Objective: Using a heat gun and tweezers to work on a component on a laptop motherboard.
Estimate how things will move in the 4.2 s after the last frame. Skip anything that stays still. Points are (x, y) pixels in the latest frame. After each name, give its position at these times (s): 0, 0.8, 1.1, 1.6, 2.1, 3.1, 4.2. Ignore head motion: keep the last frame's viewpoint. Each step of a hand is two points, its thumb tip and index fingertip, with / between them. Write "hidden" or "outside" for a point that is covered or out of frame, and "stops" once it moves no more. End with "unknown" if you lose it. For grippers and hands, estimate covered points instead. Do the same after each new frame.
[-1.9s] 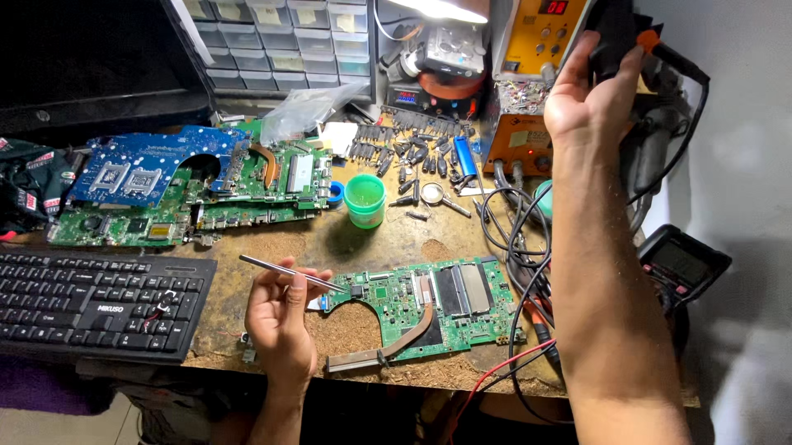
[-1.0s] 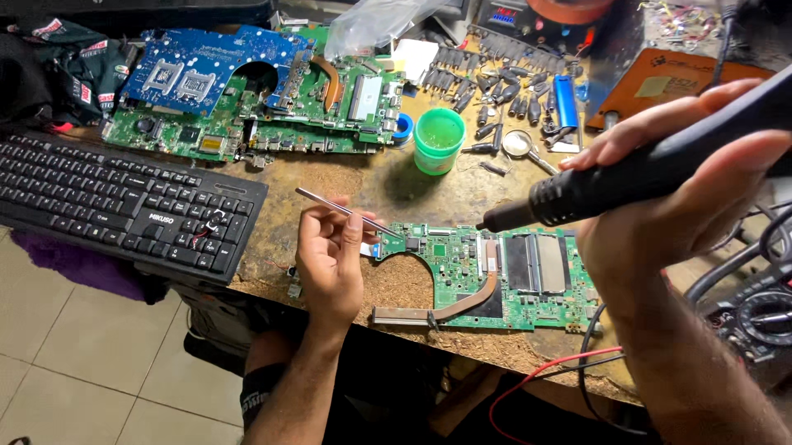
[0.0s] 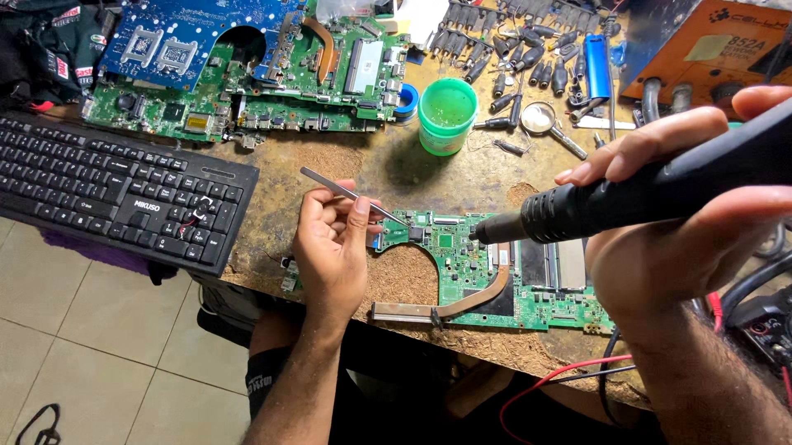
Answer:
black hot air gun: (650, 192) (653, 193) (648, 192) (650, 190) (653, 189) (649, 187) (624, 172)
metal tweezers: (354, 197) (355, 197) (356, 197) (353, 199) (358, 201) (361, 200) (385, 211)
small black square chip: (417, 232) (417, 232) (417, 232) (417, 232) (417, 232) (420, 232) (444, 238)
left hand: (361, 200)/(353, 189) (362, 199)/(353, 189) (362, 199)/(354, 188) (361, 202)/(353, 191) (366, 203)/(356, 192) (369, 201)/(358, 193) (398, 215)/(382, 204)
right hand: (784, 218)/(731, 112) (785, 216)/(719, 110) (778, 220)/(713, 110) (776, 216)/(715, 105) (775, 212)/(711, 106) (769, 209)/(709, 107) (751, 188)/(683, 127)

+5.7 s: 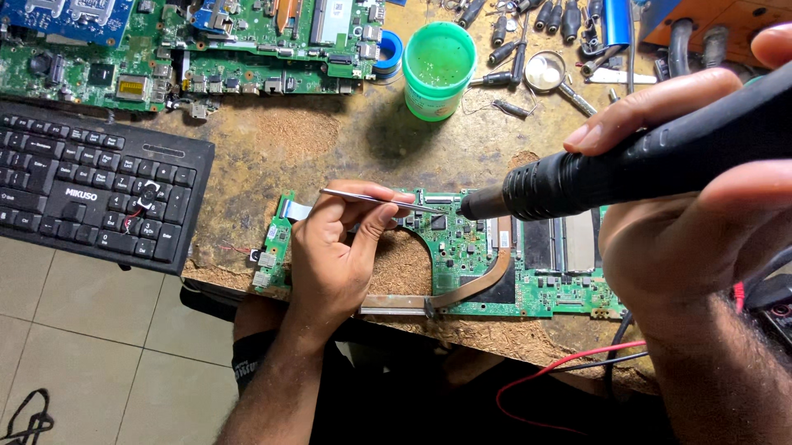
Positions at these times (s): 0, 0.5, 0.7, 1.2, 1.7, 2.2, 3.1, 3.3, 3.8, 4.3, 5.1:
black hot air gun: (643, 167) (658, 159) (663, 157) (677, 156) (676, 158) (671, 161) (670, 160) (673, 159) stops
left hand: (390, 205)/(390, 199) (391, 205)/(391, 199) (386, 205)/(386, 198) (391, 213)/(394, 211) (389, 211)/(391, 209) (372, 199)/(370, 193) (377, 199)/(377, 194) (374, 200)/(375, 194) (391, 210)/(397, 207) (391, 211)/(399, 209) (373, 200)/(373, 194)
right hand: outside/(737, 73) outside/(739, 79) outside/(749, 77) (788, 189)/(728, 81) (788, 188)/(727, 83) (770, 195)/(730, 81) (770, 196)/(721, 86) (766, 195)/(723, 86) (753, 186)/(707, 92) (750, 184)/(707, 82) (753, 190)/(721, 88)

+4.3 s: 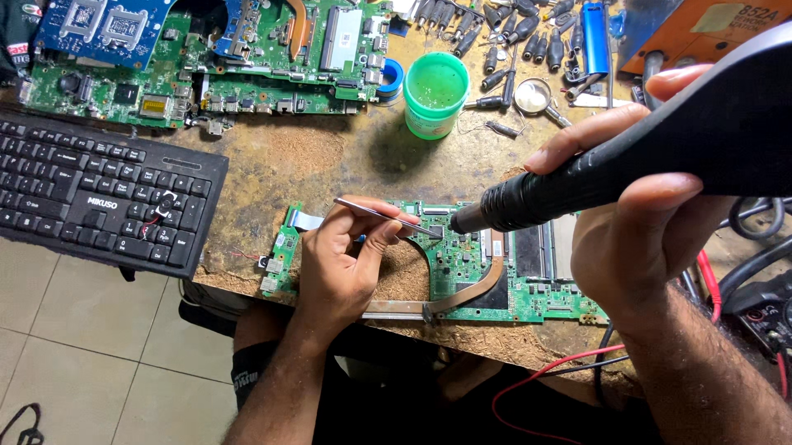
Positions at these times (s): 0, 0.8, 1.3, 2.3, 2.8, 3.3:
metal tweezers: (386, 218) (367, 206) (367, 205) (368, 211) stops
left hand: (393, 220)/(400, 218) (376, 210)/(376, 204) (377, 208)/(376, 205) (381, 214)/(380, 211) stops
right hand: (684, 186)/(659, 107) (688, 191)/(671, 111) (667, 183)/(645, 112) (648, 180)/(627, 118) (646, 185)/(622, 117) (654, 177)/(629, 111)

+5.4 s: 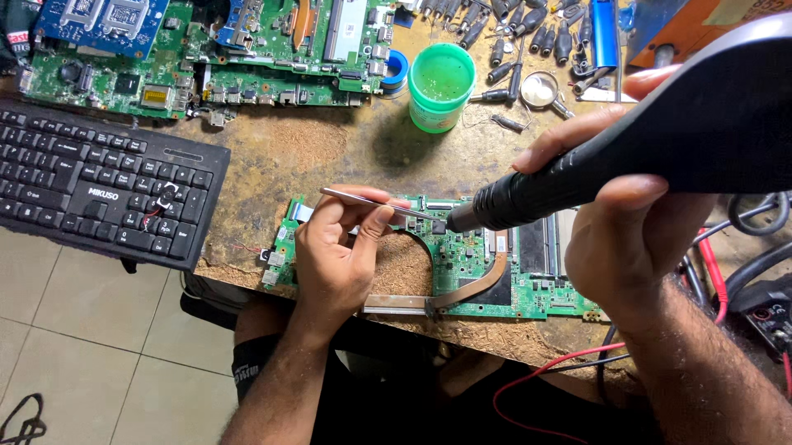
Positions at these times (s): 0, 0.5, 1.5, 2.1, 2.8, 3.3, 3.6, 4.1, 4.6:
metal tweezers: (377, 205) (362, 201) stops
left hand: (390, 205)/(391, 203) (372, 202)/(372, 200) (371, 204)/(371, 202) (376, 202)/(375, 200) stops

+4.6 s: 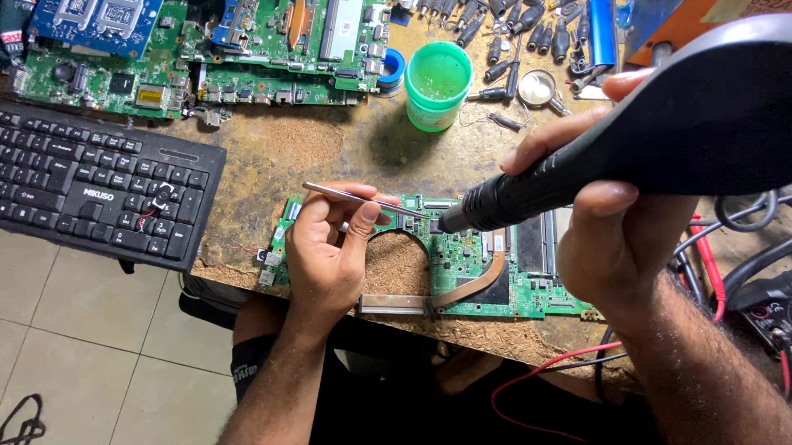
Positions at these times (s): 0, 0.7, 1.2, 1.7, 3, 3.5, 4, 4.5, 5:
black hot air gun: hidden (619, 151) (621, 150) (634, 140) (630, 141) (633, 147) (633, 154) stops

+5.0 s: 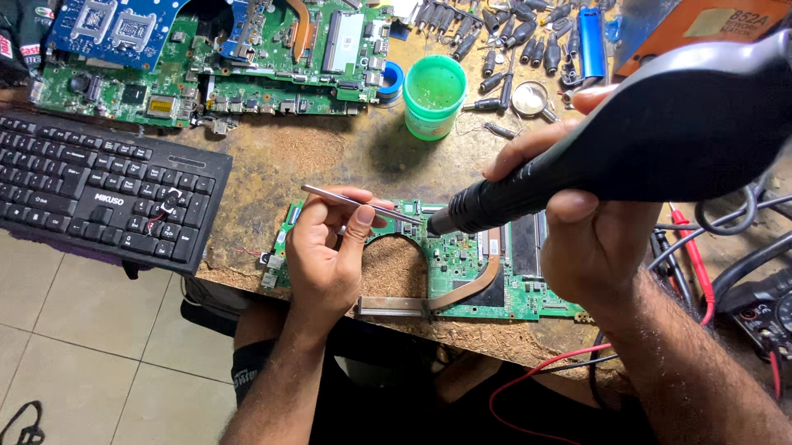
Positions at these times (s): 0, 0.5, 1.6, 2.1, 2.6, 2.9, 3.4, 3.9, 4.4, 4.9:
black hot air gun: (606, 158) (610, 158) (618, 145) stops
metal tweezers: (360, 204) (362, 203) (384, 215) (383, 215) (363, 210) stops
left hand: (368, 207)/(369, 201) (369, 208)/(369, 202) (395, 219)/(395, 216) (394, 219)/(394, 214) (374, 212)/(373, 207) stops
right hand: (571, 199)/(550, 125) (573, 199)/(534, 144) (595, 187)/(526, 174) (600, 186)/(532, 168) (597, 187)/(525, 173) (603, 188)/(523, 176) (601, 191)/(522, 178) (602, 191)/(519, 177) (596, 188)/(518, 177) (594, 193)/(518, 176)

